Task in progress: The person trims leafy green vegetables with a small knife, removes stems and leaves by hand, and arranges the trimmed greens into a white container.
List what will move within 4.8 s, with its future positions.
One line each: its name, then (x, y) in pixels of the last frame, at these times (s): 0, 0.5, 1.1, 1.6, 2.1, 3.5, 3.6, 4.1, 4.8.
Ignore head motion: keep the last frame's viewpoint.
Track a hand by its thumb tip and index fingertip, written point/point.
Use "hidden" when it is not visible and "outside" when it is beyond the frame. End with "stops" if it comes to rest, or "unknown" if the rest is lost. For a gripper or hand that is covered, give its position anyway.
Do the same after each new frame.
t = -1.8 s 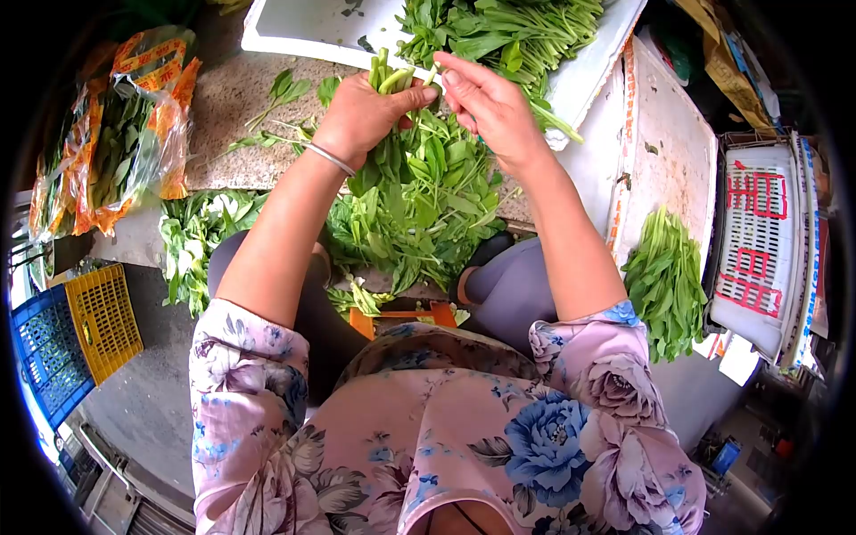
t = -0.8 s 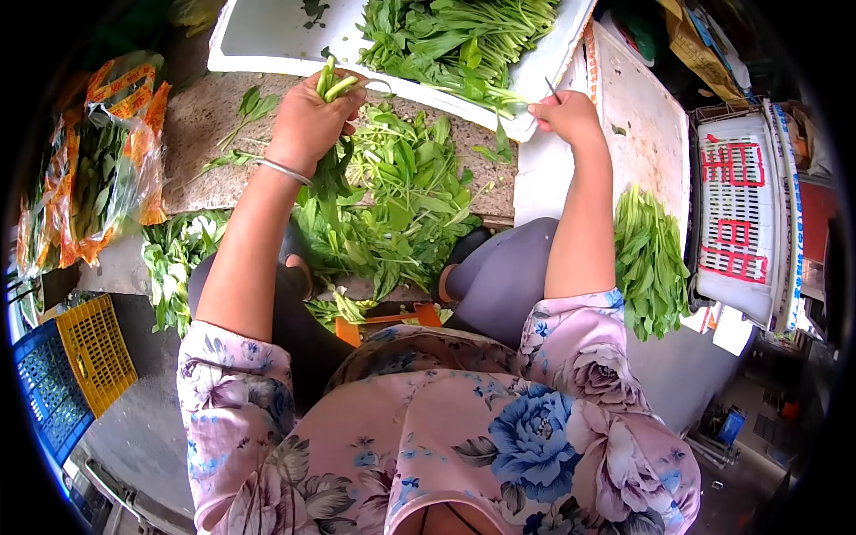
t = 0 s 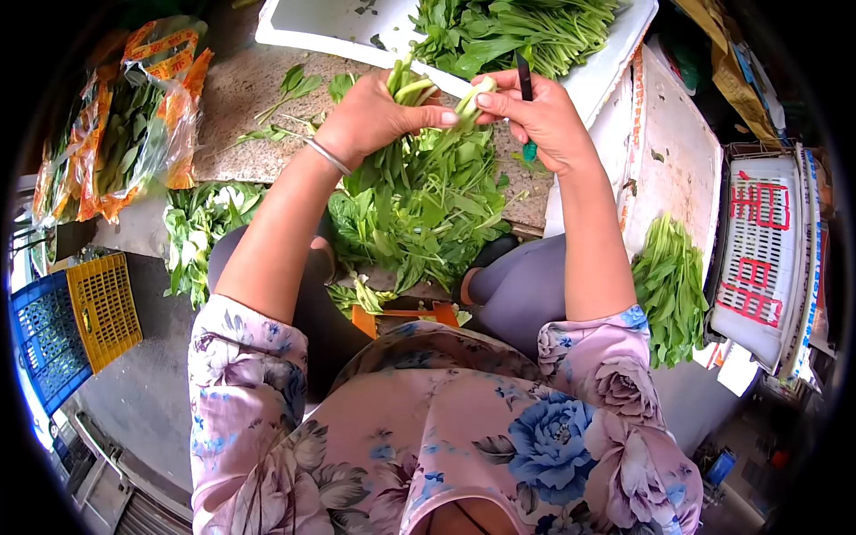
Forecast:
small knife with green handle: (527, 110) (487, 139) (484, 105) (519, 98) (559, 93) (459, 84) (452, 84) (452, 77) hidden
bunch of leafy greens: (395, 131) (390, 131) (386, 134) (390, 137) (401, 143) (407, 144) (407, 145) (405, 145) (418, 164)
leafy green stalk: (457, 120) (431, 113) hidden hidden hidden hidden hidden hidden hidden
left hand: (454, 121)/(434, 100) (442, 121)/(426, 98) (432, 113)/(423, 101) (433, 120)/(436, 103) (445, 132)/(451, 111) (450, 126)/(449, 116) (452, 125)/(448, 120) (446, 124)/(446, 113) (450, 153)/(437, 128)
right hand: (482, 98)/(479, 87) (456, 81)/(432, 87) (444, 91)/(444, 100) (474, 134)/(480, 129) (526, 58)/(521, 52) (469, 93)/(449, 69) (459, 96)/(446, 70) (458, 85)/(451, 68) (472, 37)/(492, 29)

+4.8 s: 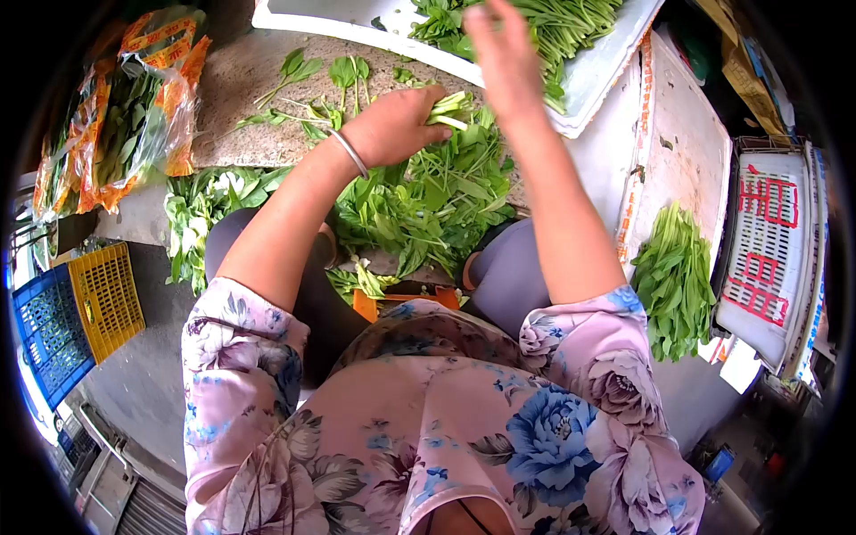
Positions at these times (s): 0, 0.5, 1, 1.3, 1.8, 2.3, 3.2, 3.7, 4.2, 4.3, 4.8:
small knife with green handle: hidden hidden hidden (573, 61) (539, 70) (486, 89) (467, 102) (460, 101) (459, 104) (463, 109) (472, 124)
bunch of leafy greens: (417, 144) (396, 144) (379, 120) (370, 113) (326, 89) (360, 133) (357, 144) (360, 145) (360, 145) (360, 145) (355, 151)
leafy green stalk: hidden hidden hidden (518, 64) (419, 111) (413, 126) (389, 150) (376, 156) hidden hidden hidden
left hand: (450, 133)/(437, 108) (442, 117)/(426, 98) (426, 87)/(404, 71) (416, 75)/(392, 60) (354, 62)/(335, 48) (417, 107)/(406, 92) (416, 107)/(404, 96) (403, 98)/(402, 92) (397, 97)/(401, 92) (395, 98)/(399, 93) (399, 119)/(398, 109)
right hand: (471, 13)/(493, 8) (465, 20)/(484, 11) (551, 97)/(548, 93) (553, 79)/(564, 70) (485, 108)/(488, 98) (434, 92)/(437, 83) (426, 62)/(425, 88) (446, 49)/(416, 79) (441, 59)/(433, 78) (438, 64)/(431, 82) (426, 85)/(413, 102)

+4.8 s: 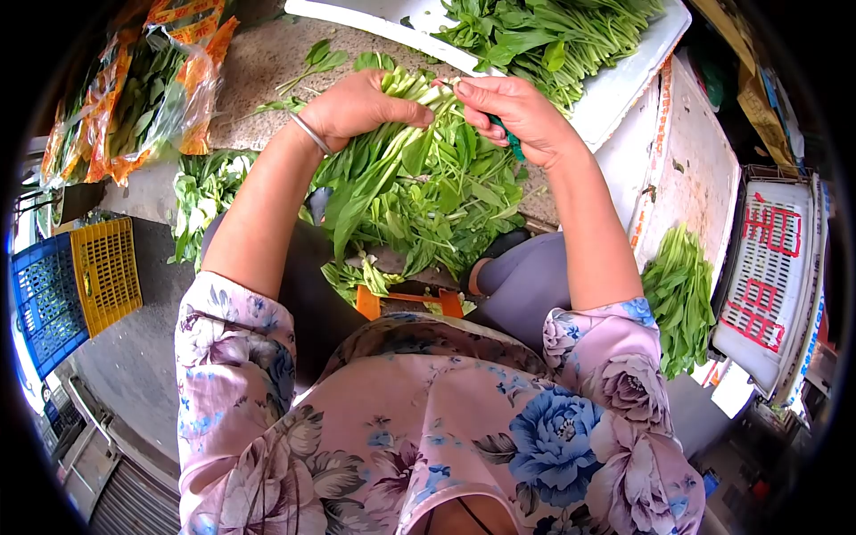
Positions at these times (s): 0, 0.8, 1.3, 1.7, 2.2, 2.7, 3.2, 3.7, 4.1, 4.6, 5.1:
small knife with green handle: (502, 130) (487, 97) hidden hidden hidden hidden hidden (651, 133) (642, 180) (665, 157) (585, 109)
bunch of leafy greens: (383, 144) (391, 144) (426, 123) (430, 115) (430, 115) (425, 111) (433, 121) (444, 127) (465, 123) stops
leafy green stalk: hidden hidden hidden hidden hidden hidden hidden hidden hidden (619, 83) (519, 91)
left hand: (431, 118)/(429, 107) (447, 115)/(438, 103) (473, 82)/(478, 85) (462, 71)/(463, 75) (459, 74)/(456, 76) (460, 67)/(456, 73) (471, 65)/(467, 71) (494, 67)/(481, 68) (505, 57)/(491, 65) (495, 63)/(486, 64) (499, 111)/(502, 79)
right hand: (461, 87)/(446, 102) (447, 100)/(448, 104) (550, 101)/(552, 93) (539, 104)/(550, 102) (543, 102)/(553, 101) (537, 97)/(555, 103) (599, 110)/(610, 108) (622, 137)/(636, 130) (631, 151)/(628, 151) (657, 132)/(656, 128) (547, 95)/(543, 89)

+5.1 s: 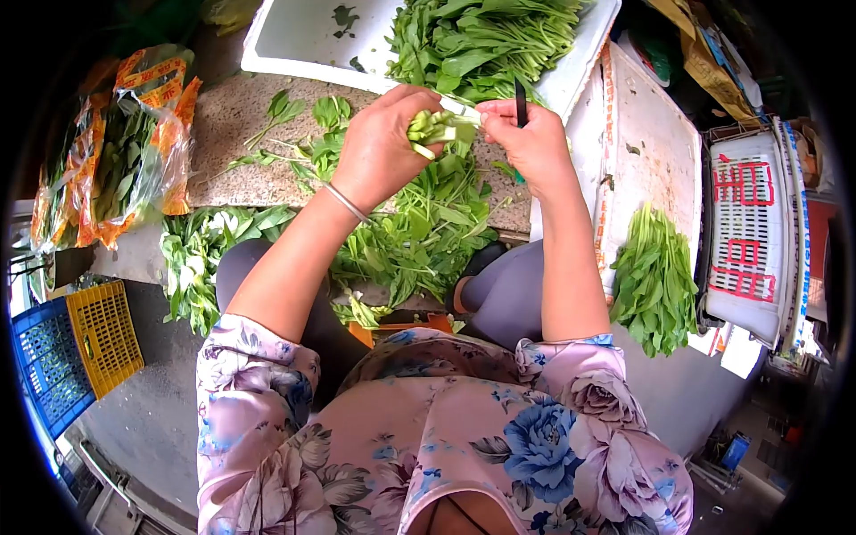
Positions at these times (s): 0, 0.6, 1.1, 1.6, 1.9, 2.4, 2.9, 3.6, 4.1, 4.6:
small knife with green handle: (520, 118) (479, 119) (444, 122) (533, 118) (566, 119) (562, 119) (594, 157) (613, 136) (604, 141) (576, 132)
bunch of leafy greens: (408, 154) (365, 175) (363, 185) (377, 184) (374, 178) (372, 174) (363, 171) (364, 155) stops
leafy green stalk: (457, 115) (407, 128) hidden hidden hidden hidden hidden hidden hidden hidden
leafy green stalk: hidden hidden hidden hidden hidden hidden (530, 98) (528, 114) (532, 118) (487, 126)
left hand: (439, 139)/(436, 109) (408, 127)/(398, 121) (406, 143)/(398, 135) (418, 158)/(412, 147) (408, 133)/(402, 125) (399, 127)/(394, 116) (400, 123)/(393, 117) (393, 107)/(376, 99) (385, 102)/(367, 96) (396, 111)/(384, 104)
right hand: (482, 114)/(479, 108) (422, 117)/(408, 123) (408, 126)/(408, 128) (455, 110)/(465, 111) (553, 130)/(558, 130) (550, 132)/(558, 132) (574, 115)/(579, 110) (598, 117)/(589, 101) (577, 121)/(583, 121) (543, 107)/(545, 117)

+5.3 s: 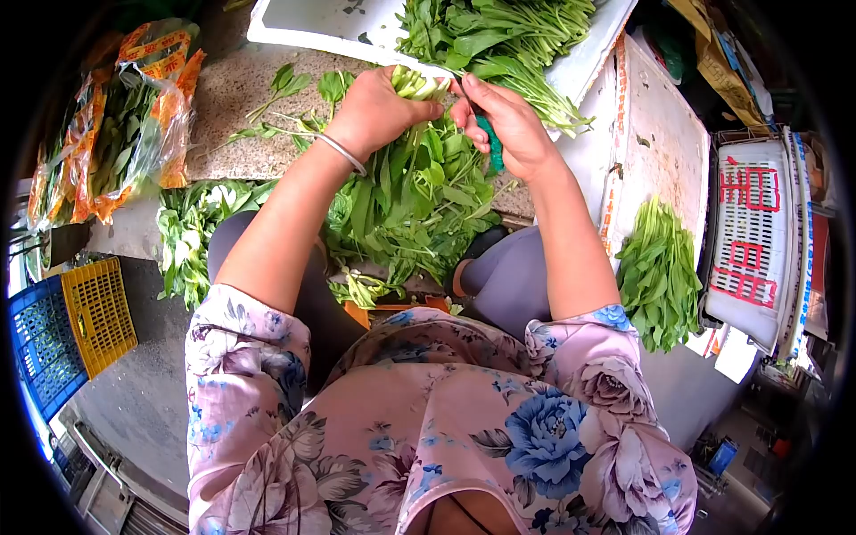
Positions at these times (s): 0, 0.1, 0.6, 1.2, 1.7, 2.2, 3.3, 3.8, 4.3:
small knife with green handle: (486, 128) (487, 134) (489, 138) (567, 125) (624, 120) (523, 122) (576, 135) (540, 132) (495, 132)
bunch of leafy greens: (397, 140) (397, 141) (394, 143) (363, 134) (376, 133) (397, 143) (377, 141) (408, 150) (402, 148)
leafy green stalk: hidden hidden hidden hidden (554, 79) (454, 130) hidden hidden hidden
leafy green stalk: hidden hidden hidden hidden hidden hidden (490, 103) (431, 114) hidden
left hand: (442, 110)/(427, 91) (441, 111)/(426, 93) (436, 108)/(424, 89) (396, 84)/(386, 77) (413, 86)/(399, 75) (440, 114)/(425, 93) (415, 105)/(398, 85) (448, 129)/(432, 94) (444, 114)/(431, 97)
right hand: (475, 72)/(453, 99) (463, 82)/(447, 103) (457, 88)/(443, 101) (561, 83)/(587, 83) (617, 79)/(611, 85) (477, 107)/(480, 118) (544, 97)/(544, 89) (462, 102)/(458, 94) (479, 78)/(454, 89)

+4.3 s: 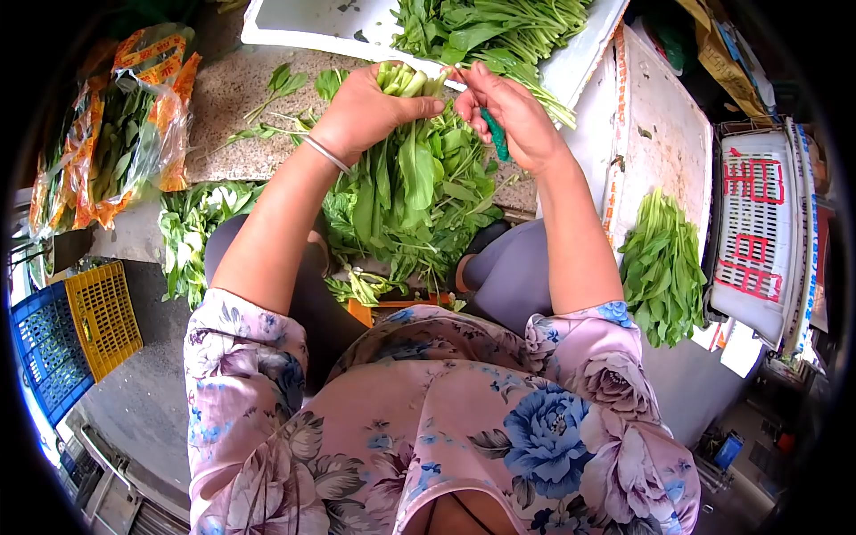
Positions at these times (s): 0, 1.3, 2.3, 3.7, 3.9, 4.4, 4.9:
small knife with green handle: (491, 126) (477, 107) (515, 104) hidden hidden (584, 115) (588, 142)
bunch of leafy greens: (397, 144) (374, 151) (335, 137) (372, 157) (367, 153) (360, 142) (373, 134)
left hand: (438, 109)/(426, 92) (426, 116)/(421, 96) (377, 94)/(357, 81) (421, 133)/(413, 115) (415, 121)/(404, 107) (406, 105)/(382, 87) (420, 95)/(399, 73)
right hand: (472, 71)/(449, 83) (432, 101)/(429, 92) (476, 100)/(467, 91) (438, 128)/(428, 97) (495, 110)/(501, 89) (551, 101)/(551, 98) (558, 114)/(563, 115)

